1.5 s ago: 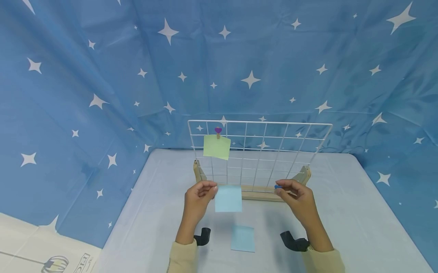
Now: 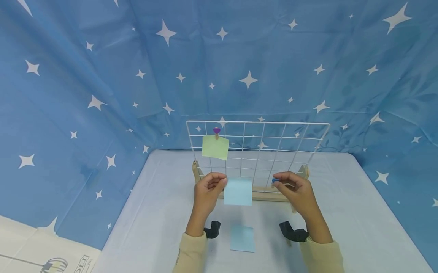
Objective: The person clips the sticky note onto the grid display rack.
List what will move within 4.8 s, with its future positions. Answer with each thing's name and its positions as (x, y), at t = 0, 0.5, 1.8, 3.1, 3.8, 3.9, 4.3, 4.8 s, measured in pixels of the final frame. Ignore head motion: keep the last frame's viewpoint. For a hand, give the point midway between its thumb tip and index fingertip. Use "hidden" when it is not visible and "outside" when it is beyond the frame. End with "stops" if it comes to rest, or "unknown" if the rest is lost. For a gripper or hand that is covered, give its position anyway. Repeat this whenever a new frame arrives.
light blue sticky note: (238, 192) (240, 188) (241, 182) (245, 173) (246, 169) (246, 169) (247, 166) (248, 162)
wooden clip with blue heart: (274, 182) (274, 179) (273, 173) (272, 167) (271, 163) (271, 163) (271, 159) (269, 154)
left hand: (230, 179) (232, 176) (233, 169) (237, 161) (238, 156) (238, 156) (239, 153) (240, 150)
right hand: (278, 182) (278, 179) (279, 172) (278, 166) (277, 162) (276, 161) (275, 157) (274, 152)

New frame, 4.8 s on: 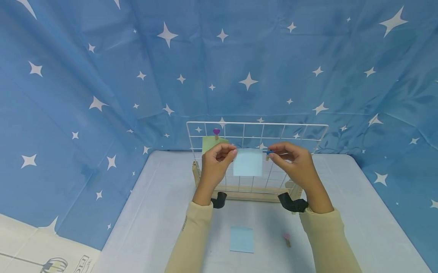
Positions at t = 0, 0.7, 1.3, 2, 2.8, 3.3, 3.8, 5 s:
light blue sticky note: (248, 162) (250, 160) (250, 157) (251, 154) (251, 150) (251, 149) stops
wooden clip with blue heart: (268, 155) (266, 148) (264, 144) (263, 141) (260, 137) (257, 136) (252, 135) (252, 135)
left hand: (240, 151) (243, 147) (243, 145) (243, 142) (243, 139) (243, 138) (243, 137) (236, 142)
right hand: (274, 153) (272, 146) (270, 142) (269, 139) (269, 135) (265, 132) (257, 132) (265, 139)

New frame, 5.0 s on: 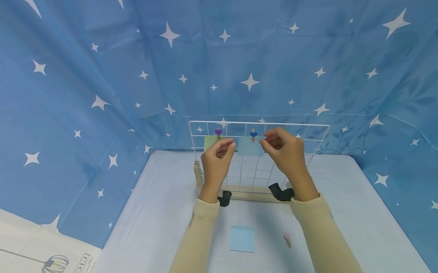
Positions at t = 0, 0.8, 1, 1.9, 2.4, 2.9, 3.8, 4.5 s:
left hand: (238, 142) (238, 155) (238, 158) (237, 174) (236, 181) (234, 188) (233, 201) (234, 211)
right hand: (267, 139) (272, 155) (273, 159) (281, 174) (285, 180) (285, 188) (289, 202) (290, 212)

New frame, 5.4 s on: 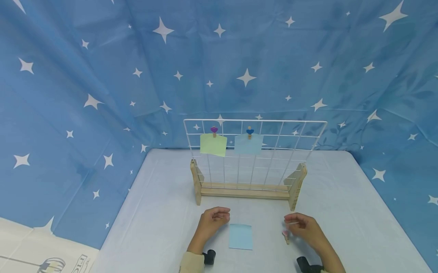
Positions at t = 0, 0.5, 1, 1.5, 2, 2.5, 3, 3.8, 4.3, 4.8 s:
light blue sticky note: (241, 237) (241, 237) (241, 237) (241, 236) (237, 228) (238, 221) (238, 214) (239, 208) (241, 203) (247, 196)
wooden clip with pink heart: (286, 237) (286, 237) (286, 237) (287, 237) (287, 233) (290, 225) (292, 214) (293, 203) (299, 197) (299, 189)
left hand: (233, 215) (234, 220) (235, 226) (234, 226) (229, 219) (229, 213) (231, 205) (231, 197) (233, 192) (239, 184)
right hand: (291, 225) (288, 232) (289, 234) (291, 233) (293, 227) (295, 223) (296, 213) (296, 200) (302, 193) (302, 188)

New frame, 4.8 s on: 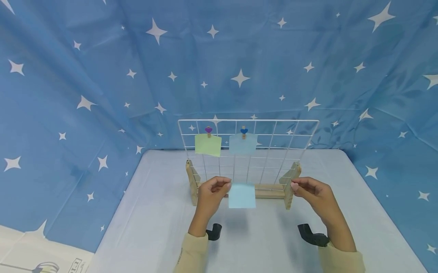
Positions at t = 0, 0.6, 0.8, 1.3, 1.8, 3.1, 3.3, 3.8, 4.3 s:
light blue sticky note: (242, 196) (246, 190) (246, 188) (248, 184) (251, 180) (261, 170) (263, 169) (268, 164) (273, 160)
wooden clip with pink heart: (293, 187) (292, 182) (292, 180) (290, 178) (291, 174) (293, 162) (293, 162) (294, 158) (297, 154)
left hand: (234, 184) (238, 178) (238, 176) (240, 173) (243, 167) (254, 157) (256, 156) (261, 152) (266, 148)
right hand: (296, 186) (295, 180) (296, 179) (294, 175) (295, 171) (297, 159) (297, 158) (298, 155) (301, 150)

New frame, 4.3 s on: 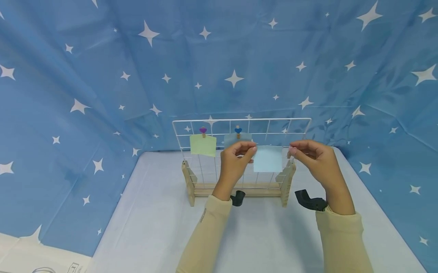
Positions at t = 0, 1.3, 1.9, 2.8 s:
light blue sticky note: (268, 159) (274, 152) (275, 149) (276, 147)
wooden clip with pink heart: (291, 152) (291, 142) (290, 137) (283, 133)
left hand: (260, 147) (267, 141) (268, 137) (269, 134)
right hand: (295, 148) (295, 137) (296, 134) (289, 129)

